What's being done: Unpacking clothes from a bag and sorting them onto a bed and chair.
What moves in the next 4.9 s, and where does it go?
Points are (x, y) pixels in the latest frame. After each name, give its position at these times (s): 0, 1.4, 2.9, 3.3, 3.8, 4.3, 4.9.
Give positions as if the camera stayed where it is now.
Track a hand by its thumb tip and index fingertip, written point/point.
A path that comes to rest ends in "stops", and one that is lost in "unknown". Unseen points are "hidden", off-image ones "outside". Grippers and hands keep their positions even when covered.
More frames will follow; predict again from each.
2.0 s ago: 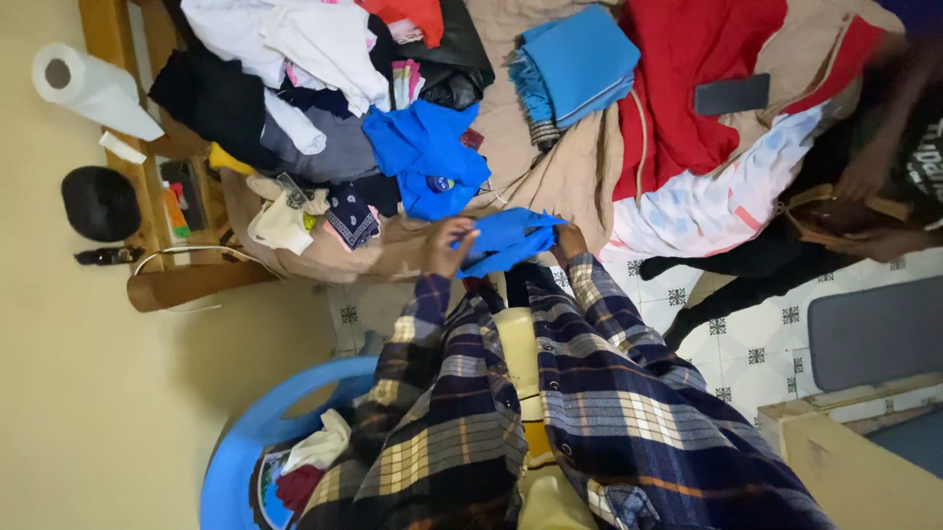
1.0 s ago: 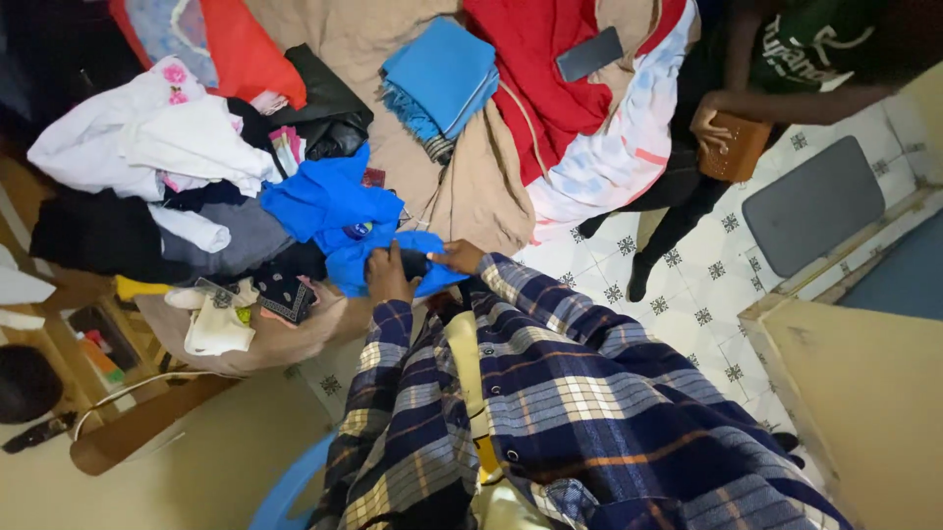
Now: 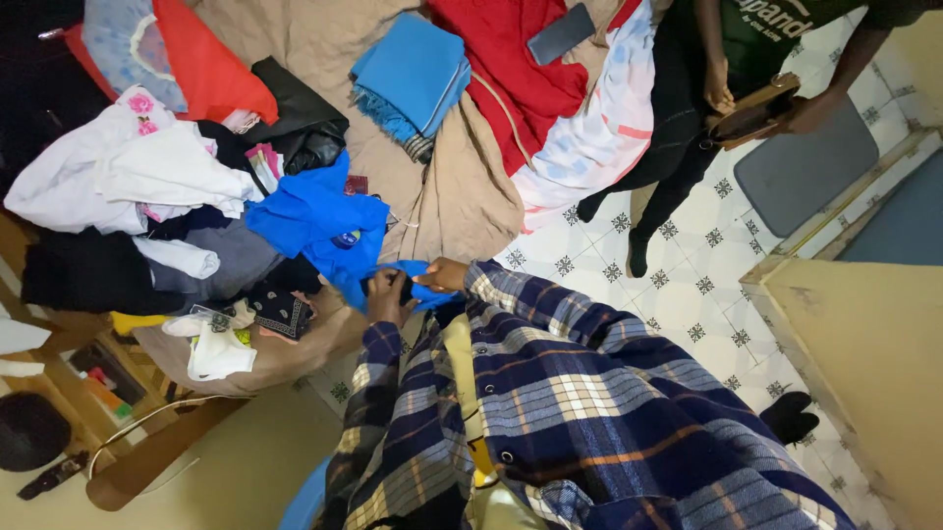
blue fabric shoe bag: (401, 283) (416, 260) (417, 257) (429, 265) (435, 265) (441, 262) (429, 256)
black shoe: (395, 284) (383, 283) (389, 261) (393, 274) (460, 289) (461, 280) (452, 270)
left hand: (418, 304)/(405, 271) (409, 298)/(380, 269) (413, 275)/(358, 248) (405, 294)/(353, 270) (430, 284)/(408, 267) (468, 279)/(452, 281) (496, 291)/(478, 280)
right hand: (414, 282)/(439, 289) (399, 271)/(433, 280) (434, 211)/(429, 189) (461, 206)/(452, 195) (452, 218)/(442, 209) (456, 224)/(446, 215) (429, 216)/(416, 197)

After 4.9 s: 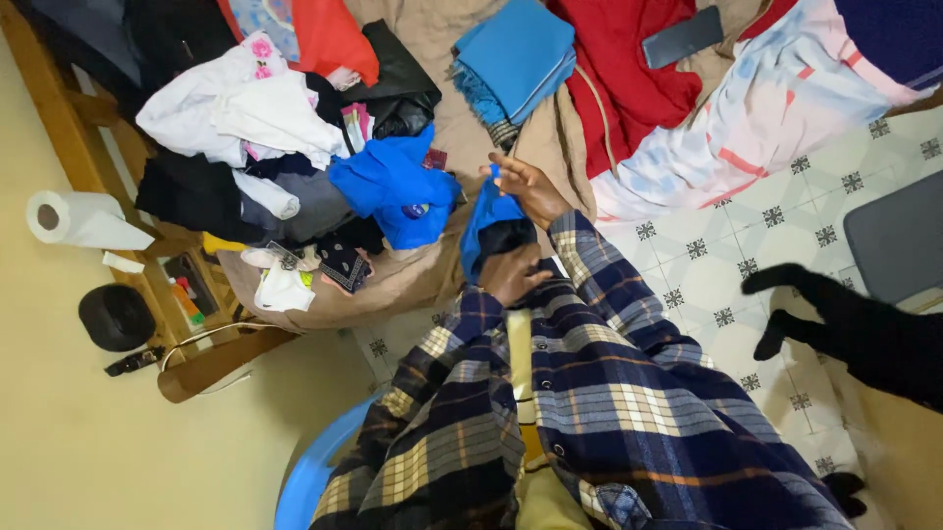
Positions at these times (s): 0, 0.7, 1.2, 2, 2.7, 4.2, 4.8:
blue fabric shoe bag: (489, 221) (522, 227) (505, 225) (524, 211) (531, 197) (522, 213) (516, 208)
black shoe: (507, 240) (436, 175) (448, 165) (474, 145) stops
left hand: (550, 272)/(534, 257) (397, 167)/(383, 196) (443, 174)/(429, 174) (533, 261)/(491, 208) (498, 227)/(486, 224) (496, 209)/(498, 214) (518, 229)/(517, 216)
right hand: (499, 181)/(489, 158) (538, 176)/(536, 158) (516, 223)/(528, 208) (512, 206)/(523, 207) (526, 203)/(527, 199) (523, 269)/(516, 258) (520, 256)/(519, 252)

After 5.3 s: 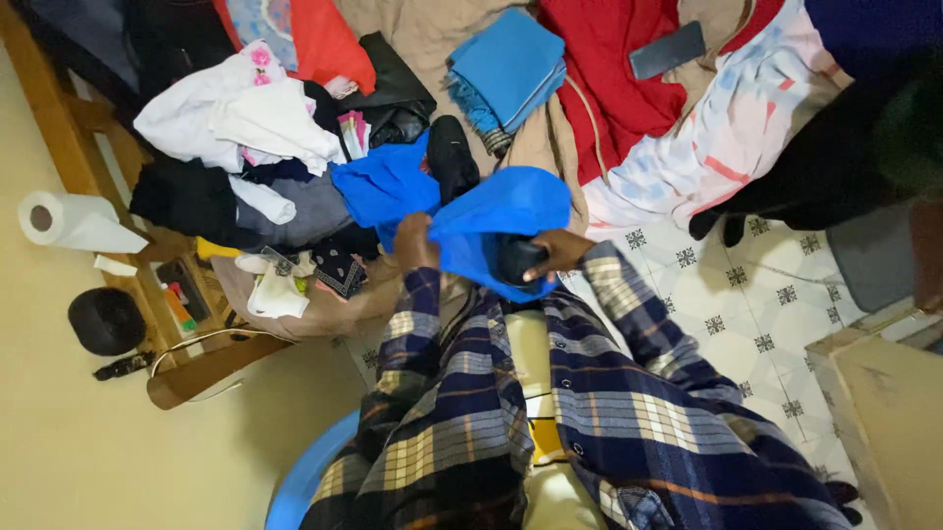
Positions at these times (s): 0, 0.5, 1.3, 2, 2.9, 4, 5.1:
blue fabric shoe bag: (498, 221) (488, 213) (455, 205) (385, 189) (373, 265) (350, 261) (364, 213)
black shoe: (516, 259) (497, 250) (473, 243) (468, 228) hidden hidden hidden
left hand: (432, 237)/(427, 218) (452, 216)/(448, 211) (419, 186)/(395, 189) (374, 288)/(375, 277) (466, 295)/(428, 246) (464, 284)/(438, 259) (353, 287)/(347, 288)
right hand: (528, 281)/(529, 264) (512, 298)/(500, 271) (504, 281)/(490, 257) (453, 242)/(464, 212) (465, 289)/(457, 277) (453, 265)/(434, 258) (430, 247)/(435, 228)

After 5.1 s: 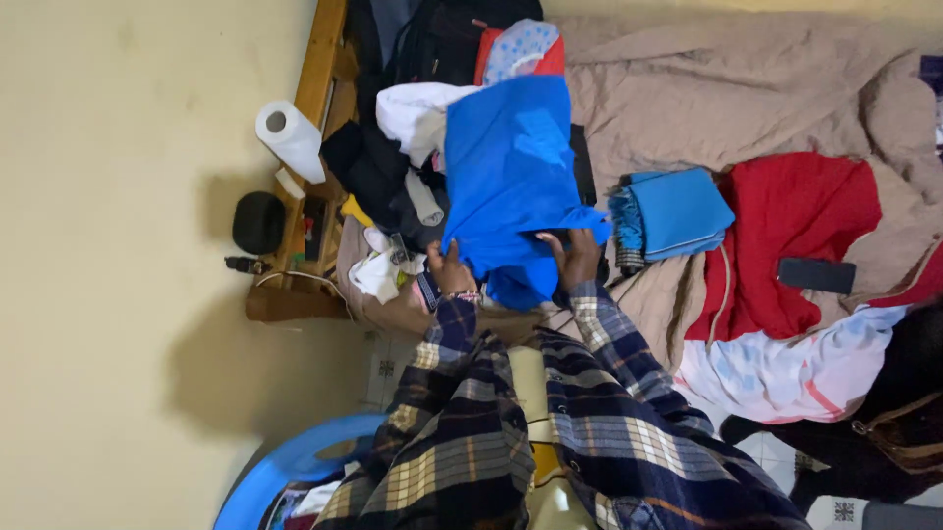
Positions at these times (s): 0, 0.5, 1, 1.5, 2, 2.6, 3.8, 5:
blue fabric shoe bag: (511, 188) (464, 253) (451, 362) (444, 332) (448, 350) (454, 346) (454, 342) (456, 334)
black shoe: (584, 237) (584, 237) (584, 237) (584, 237) (584, 237) (574, 279) (600, 281) (600, 281)
black shoe: hidden (497, 284) (467, 366) (478, 351) (479, 356) (484, 351) (485, 350) (486, 343)
crumpled bright blue bag: (543, 223) (543, 223) (546, 256) (541, 223) (601, 184) (576, 201) stops
left hand: (455, 240)/(448, 239) (454, 284)/(433, 274) (422, 346)/(420, 364) (438, 341)/(441, 351) (436, 357)/(440, 369) (438, 353)/(441, 363) (441, 346)/(444, 356) (444, 343)/(445, 347)
right hand: (543, 234)/(557, 223) (507, 271)/(525, 262) (523, 276)/(556, 239) (550, 262)/(552, 242) (626, 205)/(628, 201) (551, 320)/(580, 294) (549, 294)/(562, 280) (533, 268)/(525, 263)

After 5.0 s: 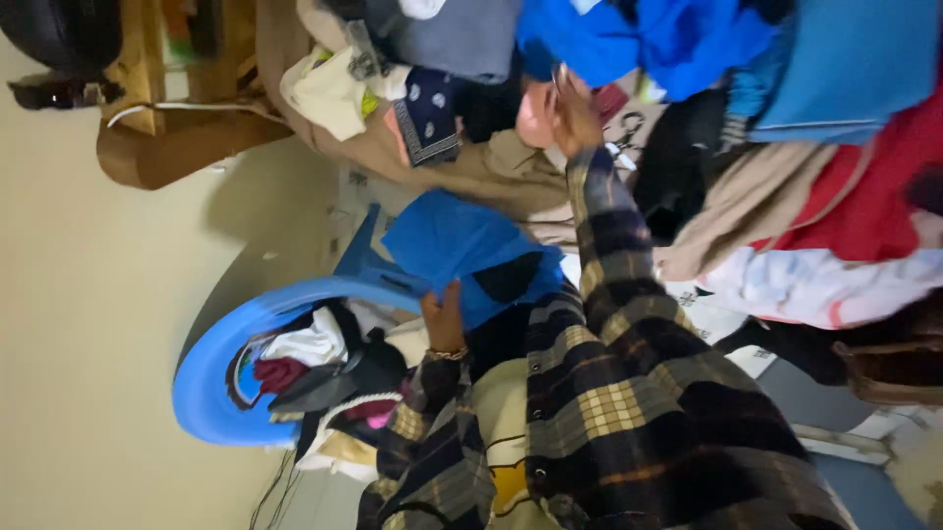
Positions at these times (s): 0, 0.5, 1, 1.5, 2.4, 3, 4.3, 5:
blue fabric shoe bag: (469, 261) (479, 274) (506, 245) (517, 163) (536, 194) (498, 155) (414, 216) (440, 314)
black shoe: (678, 162) (678, 162) (678, 162) (678, 162) (678, 162) (659, 164) (558, 329) (519, 358)
black shoe: (508, 277) (515, 285) (541, 265) (568, 209) (559, 227) (512, 215) (462, 242) hidden
left hand: (456, 284)/(457, 282) (459, 282)/(455, 283) (473, 257)/(476, 255) (483, 219)/(485, 219) (519, 186)/(514, 178) (477, 168)/(472, 164) (440, 221)/(427, 188) (464, 323)/(462, 308)
right hand: (577, 85)/(564, 75) (719, 214)/(709, 203) (702, 100)/(707, 86) (720, 40)/(722, 42) (739, 128)/(737, 123) (612, 205)/(636, 202) (601, 368)/(607, 337) (556, 386)/(560, 347)

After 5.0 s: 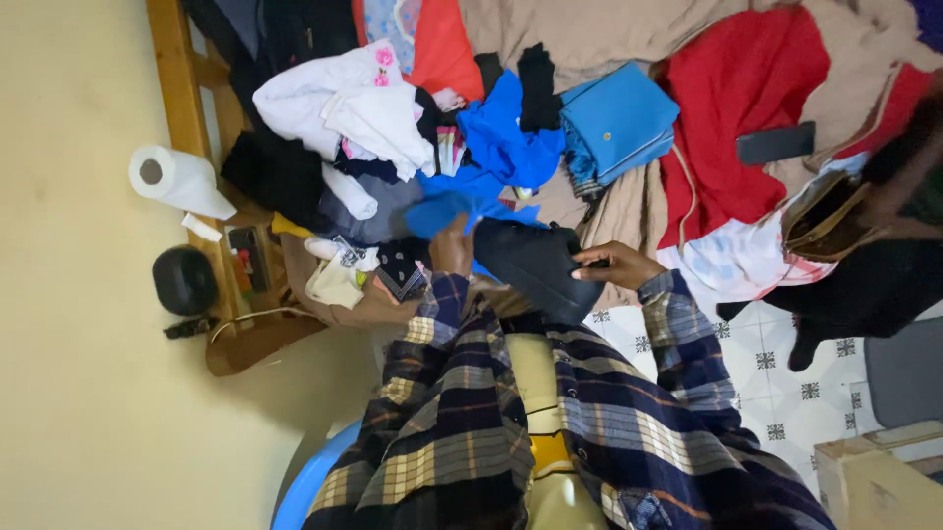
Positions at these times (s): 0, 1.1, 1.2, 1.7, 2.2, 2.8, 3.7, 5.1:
blue fabric shoe bag: (457, 221) (459, 206) (471, 181) (489, 198) (473, 230) (459, 234) (462, 235) (467, 233)
black shoe: (536, 268) (499, 264) (500, 260) (504, 237) (503, 240) (450, 235) (479, 223) (475, 242)
left hand: (473, 223)/(469, 215) (507, 215)/(506, 211) (506, 214)/(508, 209) (497, 205)/(490, 208) (470, 211)/(466, 221) (414, 219)/(415, 231) (427, 230)/(435, 238) (465, 274)/(446, 238)
right hand: (576, 278)/(571, 264) (499, 246)/(496, 237) (503, 217)/(507, 213) (497, 211)/(506, 204) (532, 212)/(537, 203) (520, 218)/(522, 232) (498, 189)/(495, 192) (480, 234)/(492, 221)

